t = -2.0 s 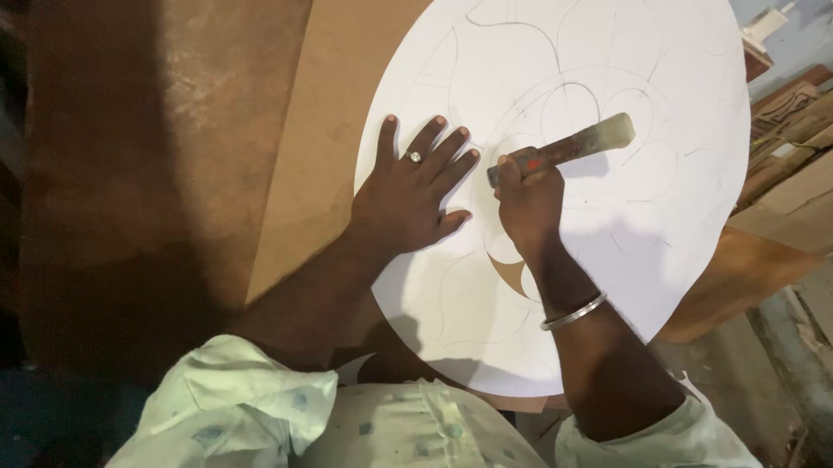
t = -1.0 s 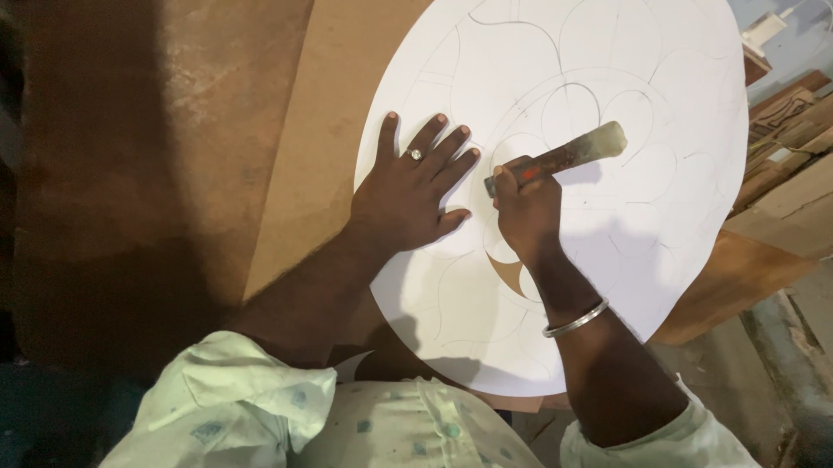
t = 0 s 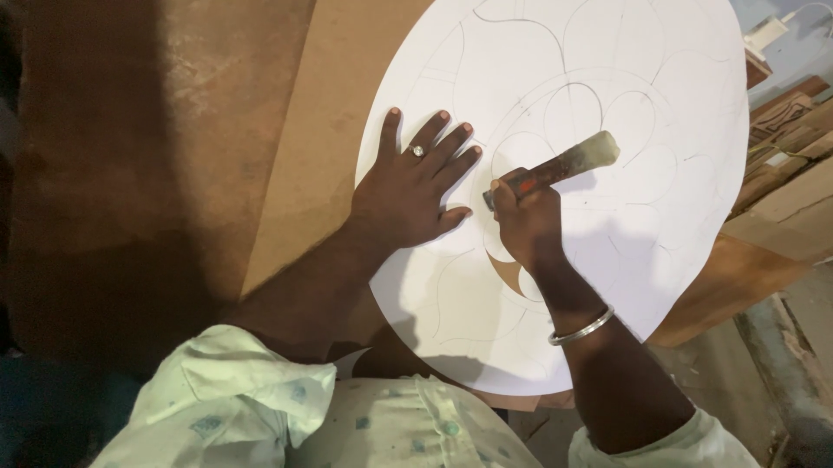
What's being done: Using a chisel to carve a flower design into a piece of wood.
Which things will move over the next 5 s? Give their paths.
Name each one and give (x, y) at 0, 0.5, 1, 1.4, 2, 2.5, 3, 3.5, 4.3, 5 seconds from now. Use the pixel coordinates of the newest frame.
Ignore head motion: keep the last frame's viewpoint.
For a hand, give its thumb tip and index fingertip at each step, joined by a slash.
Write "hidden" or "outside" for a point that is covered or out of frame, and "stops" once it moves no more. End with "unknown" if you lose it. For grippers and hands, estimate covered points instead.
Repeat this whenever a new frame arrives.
flat metal carving knife with red mark: (551, 172) (547, 180) (545, 188) (542, 195) (539, 203) (530, 210) (527, 214) (544, 224) (555, 242) (547, 252)
right hand: (496, 184)/(494, 197) (493, 195)/(492, 205) (491, 204)/(492, 212) (491, 211)/(492, 218) (487, 221)/(492, 224) (486, 230)/(491, 231) (489, 237)/(488, 238) (494, 226)/(493, 235) (501, 234)/(498, 235) (497, 241)/(495, 237)

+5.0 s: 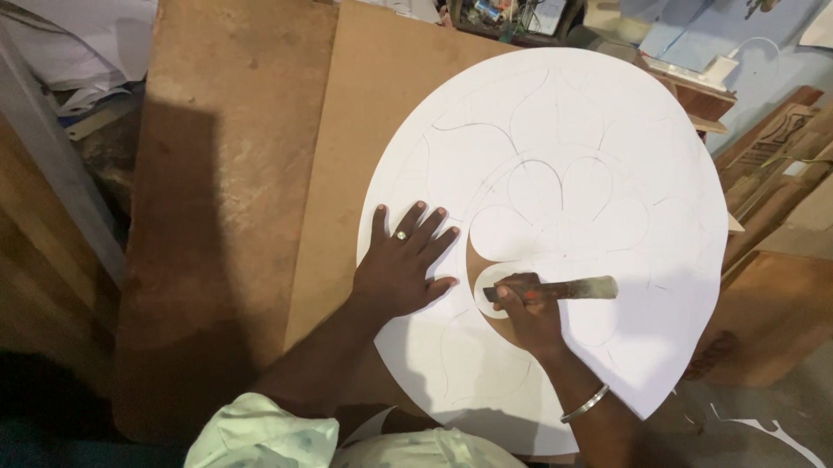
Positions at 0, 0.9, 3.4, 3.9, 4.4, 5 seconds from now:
flat metal carving knife with red mark: (549, 291) (538, 297) (541, 288) (543, 276) (598, 272) (550, 338)
round white sheet with flower design: (554, 241) (554, 241) (554, 241) (554, 241) (554, 241) (582, 236)
right hand: (500, 290)/(499, 287) (490, 294)/(488, 300) (530, 290)/(533, 285) (531, 271)/(531, 266) (547, 253)/(543, 242) (551, 304)/(556, 278)

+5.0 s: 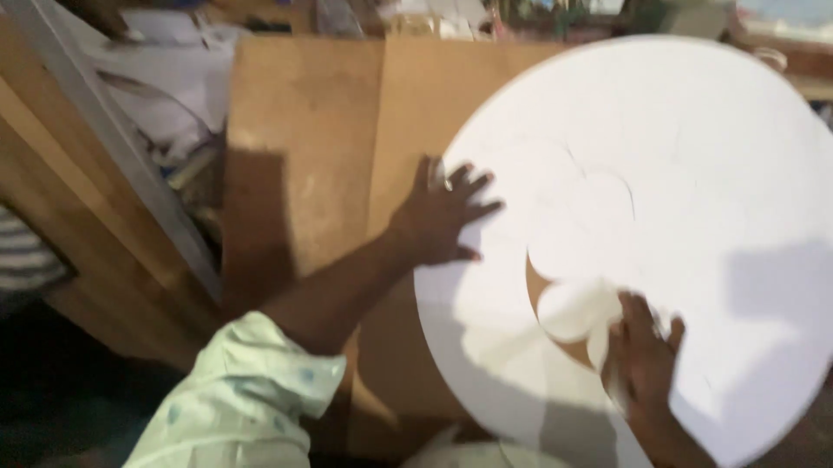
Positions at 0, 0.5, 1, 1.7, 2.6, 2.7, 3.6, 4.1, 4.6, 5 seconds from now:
flat metal carving knife with red mark: (617, 364) (640, 233) (746, 340) (731, 334) (699, 293) (698, 292) (695, 293) (688, 291) (684, 290) (679, 288)
round white sheet with flower design: (644, 260) (615, 194) (498, 219) (486, 236) stops
left hand: (478, 265)/(500, 204) (543, 416)/(553, 361) (587, 367)/(582, 308) (585, 322)/(581, 267) (582, 320)/(574, 266) stops
right hand: (618, 328)/(624, 300) (623, 213)/(623, 185) (700, 304)/(670, 277) (662, 301)/(660, 295) (629, 274)/(624, 282) (629, 275)/(624, 282) (627, 276)/(622, 282) (625, 277)/(616, 285) stops

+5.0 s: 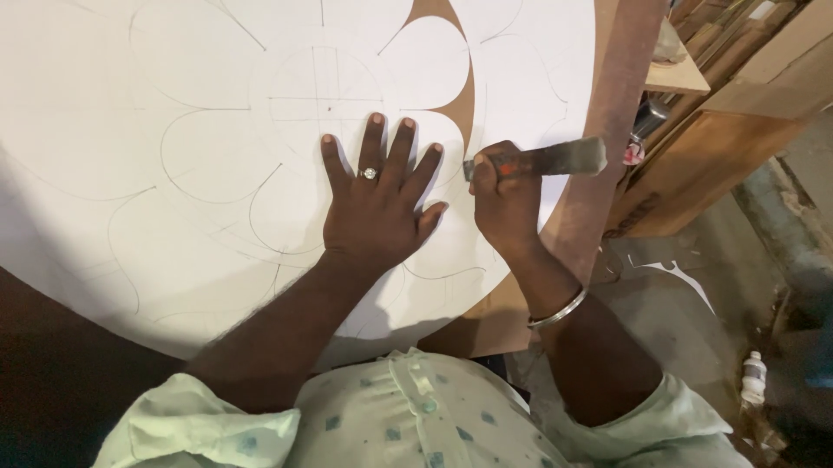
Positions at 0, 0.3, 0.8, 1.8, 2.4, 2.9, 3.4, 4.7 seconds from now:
flat metal carving knife with red mark: (535, 162) (549, 169) (540, 168) (501, 253) (468, 251) (424, 318) (486, 243) (496, 147)
round white sheet with flower design: (329, 108) (329, 108) (329, 108) (310, 79) (342, 33) (506, 123) (488, 118) (485, 119)
left hand: (441, 207)/(435, 148) (440, 209)/(433, 149) (441, 207)/(434, 148) (432, 221)/(446, 166) (408, 210)/(438, 142) (398, 144)/(421, 71) (410, 113)/(417, 60) (401, 206)/(400, 168)
right hand: (483, 158)/(476, 169) (491, 163)/(483, 169) (488, 162)/(476, 171) (491, 204)/(489, 177) (461, 214)/(465, 184) (373, 302)/(355, 281) (442, 230)/(438, 200) (430, 148)/(427, 154)

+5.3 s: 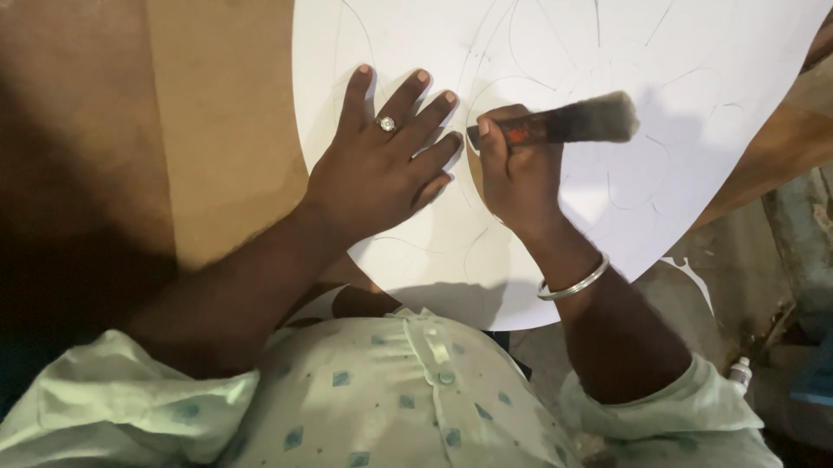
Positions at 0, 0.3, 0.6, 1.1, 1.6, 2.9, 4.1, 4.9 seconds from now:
flat metal carving knife with red mark: (552, 126) (543, 128) (543, 122) (540, 131) (548, 138) (540, 179) (538, 183) (553, 180)
left hand: (444, 178)/(450, 139) (441, 181)/(447, 141) (439, 182)/(444, 141) (438, 182)/(441, 142) (437, 181)/(444, 142) (442, 174)/(444, 157) (432, 186)/(436, 164) (443, 204)/(445, 148)
right hand: (484, 122)/(482, 129) (478, 126)/(480, 134) (477, 127)/(476, 134) (475, 135)/(472, 144) (483, 132)/(476, 136) (485, 157)/(482, 152) (485, 163)/(482, 155) (494, 156)/(492, 149)

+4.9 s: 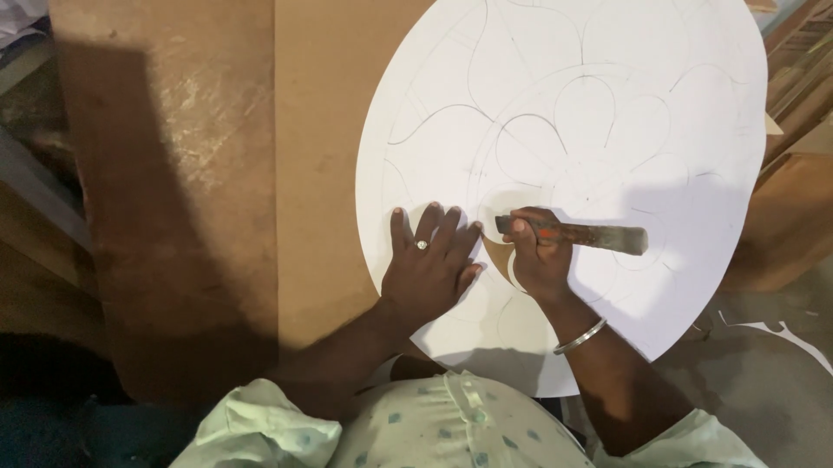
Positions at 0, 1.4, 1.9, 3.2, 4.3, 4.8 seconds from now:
flat metal carving knife with red mark: (571, 234) (524, 190) (527, 182) (530, 178) (545, 200) (601, 303)
right hand: (517, 222)/(514, 216) (483, 209)/(490, 219) (487, 205)/(492, 219) (487, 204)/(492, 213) (496, 215)/(498, 220) (566, 270)/(568, 247)

